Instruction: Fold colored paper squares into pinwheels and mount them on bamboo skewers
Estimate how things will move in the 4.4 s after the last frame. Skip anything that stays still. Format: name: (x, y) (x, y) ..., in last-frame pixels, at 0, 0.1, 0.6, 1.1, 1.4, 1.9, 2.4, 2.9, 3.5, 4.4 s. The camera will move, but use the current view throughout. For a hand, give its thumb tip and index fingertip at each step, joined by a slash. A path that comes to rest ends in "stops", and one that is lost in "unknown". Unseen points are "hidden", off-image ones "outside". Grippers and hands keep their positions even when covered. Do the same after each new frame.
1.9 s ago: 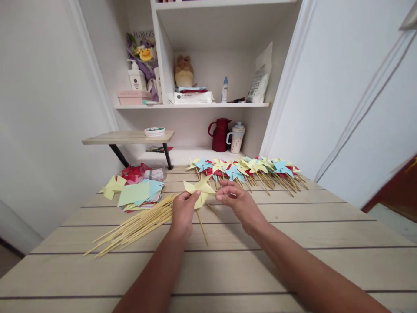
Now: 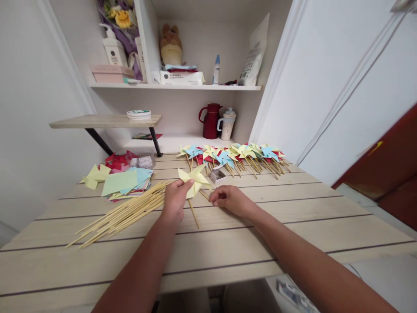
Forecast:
yellow paper pinwheel: (194, 179) (195, 179) (196, 180) (196, 180) (196, 180) (196, 180) (198, 181) (202, 182) (208, 183) (209, 182)
left hand: (198, 180)/(196, 181) (199, 180)/(197, 182) (199, 181)/(197, 182) (199, 181)/(197, 181) (198, 181)/(197, 180) (199, 181)/(197, 180) (200, 182)/(198, 182) (205, 183)/(203, 183) (210, 184)/(210, 184) (211, 185)/(208, 181)
right hand: (215, 204)/(212, 203) (215, 204)/(213, 204) (218, 205)/(215, 202) (218, 204)/(216, 202) (219, 204)/(217, 203) (218, 204)/(217, 204) (218, 192)/(219, 192) (213, 188)/(214, 189) stops

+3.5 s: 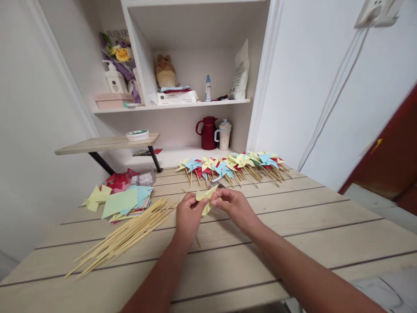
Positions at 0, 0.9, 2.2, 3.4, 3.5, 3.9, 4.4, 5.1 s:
yellow paper pinwheel: (207, 198) (207, 197) (210, 200) (212, 199) (212, 199) (211, 203) (213, 203) (214, 201)
right hand: (212, 202)/(214, 204) (212, 202)/(214, 204) (213, 201)/(215, 203) (214, 199)/(218, 176) (214, 199)/(214, 177) (215, 200)/(213, 200) (213, 199)/(212, 193) (222, 200)/(215, 200)

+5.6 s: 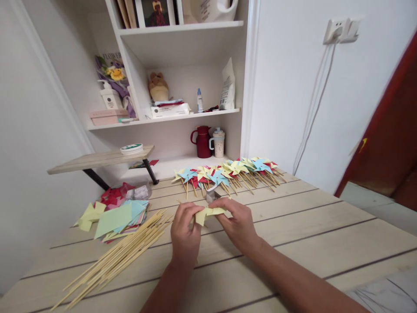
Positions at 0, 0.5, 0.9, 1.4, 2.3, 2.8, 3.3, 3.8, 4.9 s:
yellow paper pinwheel: (208, 213) (206, 209) (203, 205) (206, 206) (214, 216) (215, 210) (218, 196) (222, 192) (223, 192)
bamboo skewer: hidden hidden hidden hidden hidden hidden (192, 215) (192, 215) (206, 221)
left hand: (201, 214)/(205, 210) (207, 209)/(206, 204) (204, 207)/(201, 202) (201, 205)/(205, 208) (201, 216)/(209, 212) (205, 214)/(207, 204) (171, 206)/(178, 202) (193, 236)/(199, 249) (201, 220)/(201, 225)
right hand: (218, 210)/(210, 210) (211, 204)/(216, 182) (217, 193)/(216, 188) (210, 203)/(217, 205) (213, 211)/(210, 213) (214, 209)/(211, 211) (221, 195)/(225, 194) (225, 190)/(227, 188) (224, 189)/(225, 185)

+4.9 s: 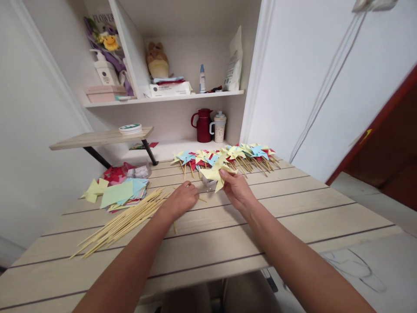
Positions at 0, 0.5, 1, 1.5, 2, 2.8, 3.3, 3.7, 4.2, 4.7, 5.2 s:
yellow paper pinwheel: (217, 173) (231, 164) (232, 161) (210, 189) (212, 191) (211, 189) (211, 189) (211, 189) (211, 189) (213, 190) (215, 192)
bamboo skewer: (200, 198) (219, 184) (219, 186) (197, 180) (201, 180) (209, 183) (209, 182) (210, 182) (212, 181) (214, 183) (212, 186)
left hand: (195, 197)/(196, 202) (215, 186)/(217, 189) (213, 185)/(218, 185) (199, 182)/(202, 181) (201, 185)/(203, 182) (203, 196)/(208, 187) (202, 196)/(208, 186) (201, 196)/(207, 185) (197, 194)/(208, 186) (193, 194)/(207, 188) (194, 197)/(210, 186)
right hand: (218, 171)/(219, 167) (232, 162)/(232, 162) (238, 159)/(237, 161) (212, 185)/(215, 183) (215, 185)/(211, 186) (217, 183)/(213, 183) (218, 184)/(214, 185) (218, 184)/(214, 184) (217, 184)/(215, 185) (217, 186)/(219, 187) (218, 188)/(219, 183)

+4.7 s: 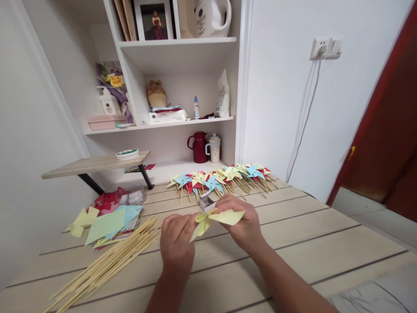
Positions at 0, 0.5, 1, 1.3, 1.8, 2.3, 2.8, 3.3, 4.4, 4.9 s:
yellow paper pinwheel: (210, 219) (212, 222) (216, 225) (208, 218) (180, 198) (175, 202) (167, 198) (195, 174) (271, 163) (252, 167)
bamboo skewer: (211, 211) (208, 216) (209, 220) (198, 224) (184, 230) (186, 243) (183, 228) (202, 202) (280, 179) (262, 182)
small metal pin: hidden hidden hidden hidden (180, 196) (175, 201) (167, 198) (195, 174) hidden hidden
left hand: (190, 225)/(204, 218) (191, 229)/(206, 216) (191, 230)/(207, 218) (191, 225)/(203, 217) (186, 211)/(184, 206) (181, 212)/(178, 212) (173, 213)/(175, 211) (181, 214)/(183, 206) (187, 218)/(190, 213) (187, 218)/(190, 213)
right hand: (214, 215)/(215, 216) (215, 216)/(216, 212) (219, 220)/(217, 217) (217, 217)/(222, 197) (209, 204)/(208, 200) (188, 241)/(186, 230) (186, 249)/(192, 254) (202, 217)/(205, 225) (287, 190)/(286, 194) (265, 190)/(266, 194)

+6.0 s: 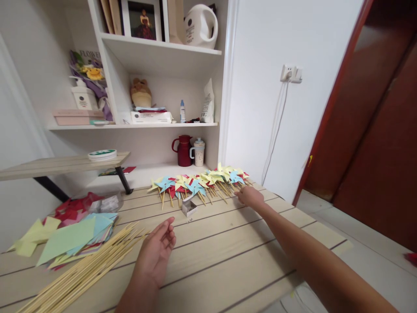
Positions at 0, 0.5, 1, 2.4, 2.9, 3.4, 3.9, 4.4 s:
light green paper square: (67, 239) (67, 239) (67, 239) (67, 239) (72, 238) (74, 234) (71, 222) (80, 212)
left hand: (169, 226)/(172, 219) (168, 226)/(172, 219) (168, 226)/(171, 219) (144, 228)/(150, 224) (58, 249)/(68, 228) (39, 250)/(52, 248) (47, 230)/(59, 232) (49, 229)/(57, 232)
right hand: (236, 192)/(241, 199) (237, 191)/(238, 191) (237, 196)/(238, 198) (174, 236)/(177, 241) (175, 236)/(178, 242) (174, 242)/(177, 248) (174, 242)/(177, 248) (147, 229)/(151, 231)

